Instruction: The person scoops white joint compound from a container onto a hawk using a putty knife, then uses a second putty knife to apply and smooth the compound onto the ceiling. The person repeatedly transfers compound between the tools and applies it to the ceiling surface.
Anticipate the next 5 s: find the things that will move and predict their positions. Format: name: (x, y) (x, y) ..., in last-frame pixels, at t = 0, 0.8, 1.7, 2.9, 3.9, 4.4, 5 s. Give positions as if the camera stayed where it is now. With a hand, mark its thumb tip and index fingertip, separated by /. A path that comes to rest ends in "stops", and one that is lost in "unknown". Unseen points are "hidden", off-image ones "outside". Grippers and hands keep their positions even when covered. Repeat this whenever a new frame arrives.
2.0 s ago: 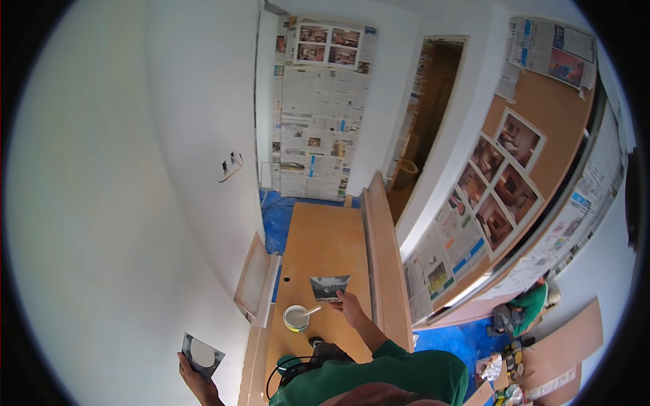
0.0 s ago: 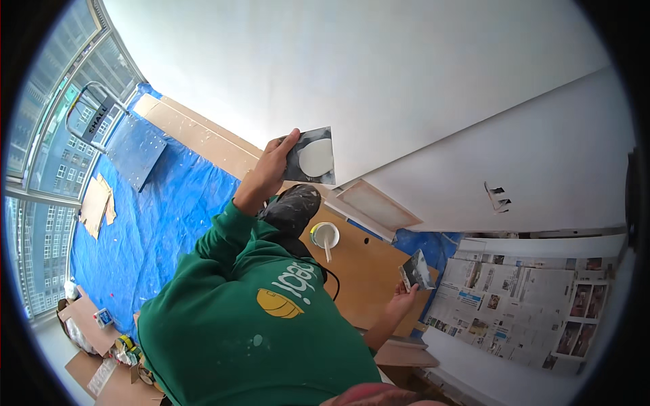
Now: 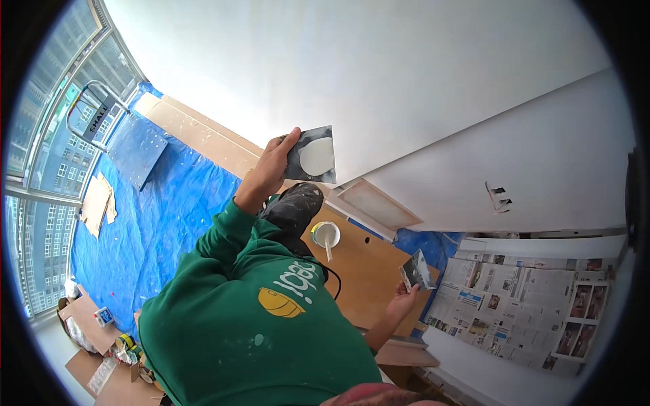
small metal scraper blade: (311, 155) (287, 114) (273, 39) outside outside outside outside
wide putty knife with wooden grip: (417, 271) (398, 181) (408, 61) (302, 13) outside outside outside
left hand: (296, 128)/(311, 139) (271, 91)/(285, 105) (251, 20)/(268, 37) (184, 4)/(209, 2) outside outside outside
right hand: (418, 286)/(412, 280) (414, 175)/(412, 171) (418, 48)/(426, 58) outside/(319, 0) outside outside outside

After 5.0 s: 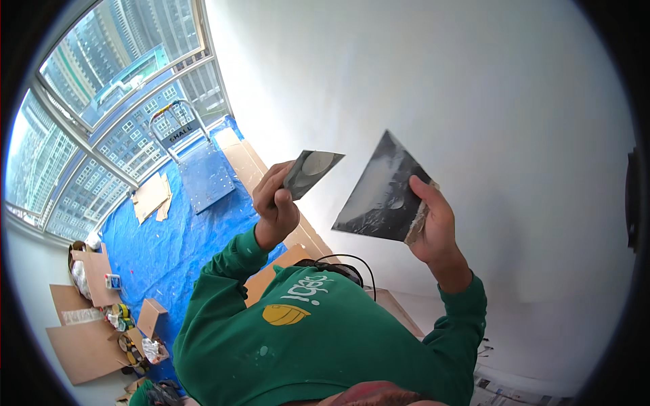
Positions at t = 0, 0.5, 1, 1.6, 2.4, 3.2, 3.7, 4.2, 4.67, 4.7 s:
small metal scraper blade: (310, 172) (383, 189) (383, 226) (388, 232) (400, 242) (425, 258) (510, 279) (511, 276) (473, 303) (465, 297)
wide putty knife with wooden grip: (388, 195) (422, 230) hidden hidden hidden hidden (521, 336) (526, 346) (476, 357) (494, 355)
left hand: (282, 190)/(294, 159) (365, 216)/(374, 195) (379, 203)/(390, 215) (384, 214)/(385, 224) (398, 217)/(404, 230) (438, 232)/(441, 252) (536, 245)/(531, 286) (507, 245)/(518, 250) (444, 313)/(473, 303) (437, 305)/(463, 295)
right hand: (415, 176)/(399, 168) (449, 215)/(431, 210) unknown

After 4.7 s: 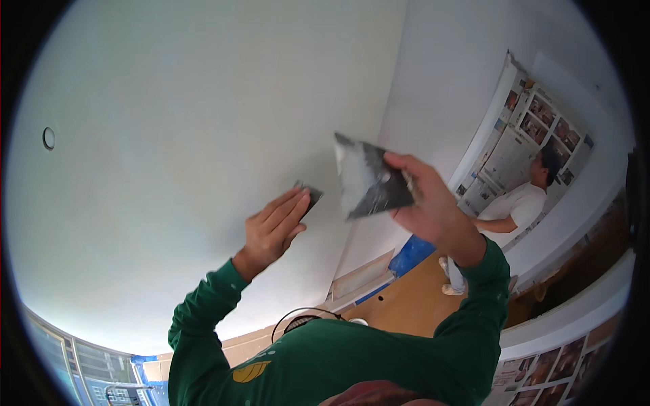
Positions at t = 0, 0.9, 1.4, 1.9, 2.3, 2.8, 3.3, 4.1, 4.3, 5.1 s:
small metal scraper blade: (308, 197) (265, 285) (260, 287) (262, 283) (265, 284) (263, 281) (262, 276) (301, 236) (306, 240) (302, 222)
wide putty knife with wooden grip: (371, 177) hidden hidden hidden hidden hidden (380, 19) (324, 246) (348, 212) (353, 219)
left hand: (306, 224)/(305, 198) (239, 280)/(257, 274) (234, 279)/(251, 273) (234, 275)/(252, 271) (237, 276)/(254, 271) (237, 268)/(255, 270) (238, 260)/(258, 263) (274, 204)/(313, 209) (268, 206)/(305, 213) (295, 257)/(295, 229)

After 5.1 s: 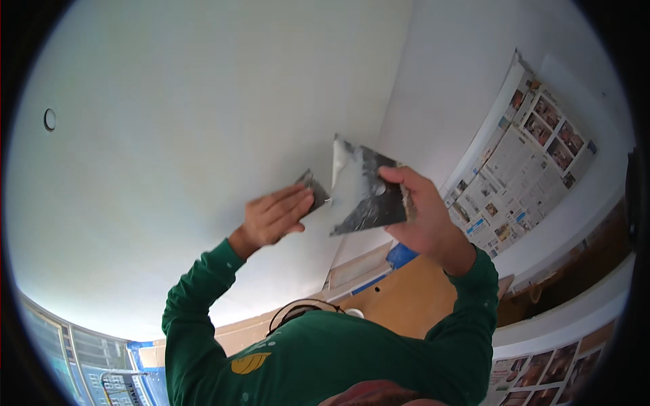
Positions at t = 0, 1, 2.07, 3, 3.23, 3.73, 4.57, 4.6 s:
small metal scraper blade: (313, 192) (270, 247) (274, 248) (300, 163) (296, 151) (266, 130) (287, 220) (278, 226)
wide putty knife with wooden grip: (367, 188) hidden hidden (372, 61) (334, 173) (360, 144) hidden hidden
left hand: (305, 227)/(306, 199) (233, 241)/(254, 235) (244, 232)/(267, 235) (270, 141)/(304, 145) (273, 116)/(313, 125) (244, 169)/(258, 120) (259, 219)/(276, 212) (254, 222)/(272, 216)

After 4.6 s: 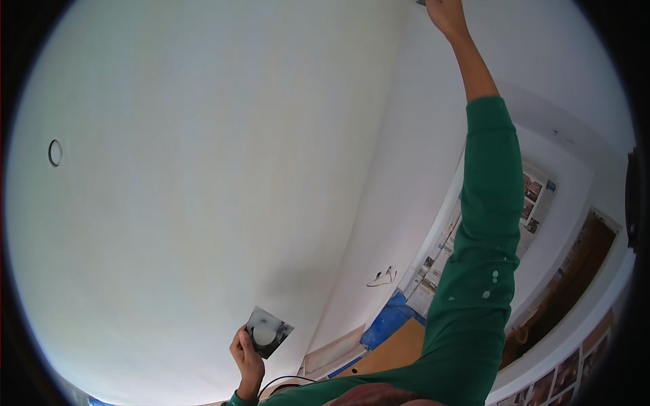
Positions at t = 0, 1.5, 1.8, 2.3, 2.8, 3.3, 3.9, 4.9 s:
small metal scraper blade: (267, 332) (261, 342) (261, 342) (267, 315) (279, 322) (284, 307) (293, 308) (291, 309)
wide putty knife with wooden grip: (421, 2) (383, 24) (352, 107) (328, 232) (324, 290) (337, 317) (335, 313) (325, 334)
left hand: (246, 329)/(260, 322) (235, 334)/(252, 333) (236, 332)/(252, 332) (234, 299)/(260, 296) (244, 295)/(277, 300) (251, 289)/(275, 292) (264, 289)/(287, 294) (262, 289)/(285, 295)
right hand: outside (381, 28)/(367, 13) (364, 127)/(349, 94) (337, 246)/(320, 220) (338, 301)/(320, 290) (344, 336)/(349, 304) (337, 329)/(337, 305) (338, 327)/(331, 326)

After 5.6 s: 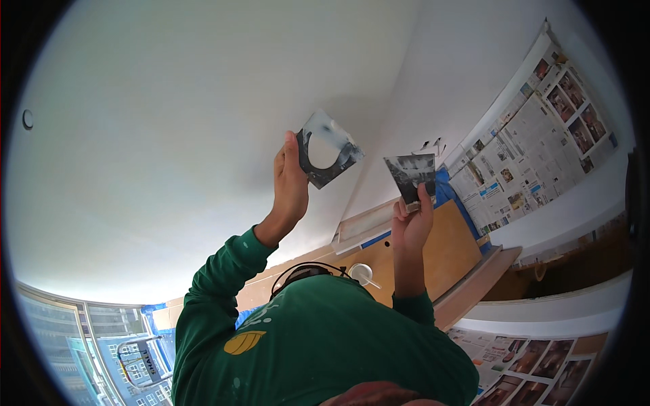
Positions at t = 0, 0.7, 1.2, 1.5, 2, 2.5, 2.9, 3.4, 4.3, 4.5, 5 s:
small metal scraper blade: (326, 148) (348, 171) (326, 175) (319, 174) (307, 151) (325, 152) (277, 142) (271, 134) (283, 142) (294, 146) (302, 146)
wide putty knife with wooden grip: (411, 178) (374, 184) (417, 156) (344, 197) (410, 144) (406, 111) hidden hidden hidden hidden outside
left hand: (288, 135)/(315, 137) (337, 173)/(346, 176) (297, 151)/(328, 161) (296, 144)/(334, 153) (290, 174)/(303, 137) (318, 182)/(318, 150) (260, 155)/(272, 137) (262, 161)/(272, 142) (271, 166)/(276, 143) (258, 163)/(279, 143) (253, 126)/(297, 119)
right hand: (422, 186)/(417, 187) (382, 191)/(384, 187) (416, 167)/(425, 155) (358, 211)/(345, 207) (425, 152)/(412, 134) (448, 90)/(431, 89) unknown

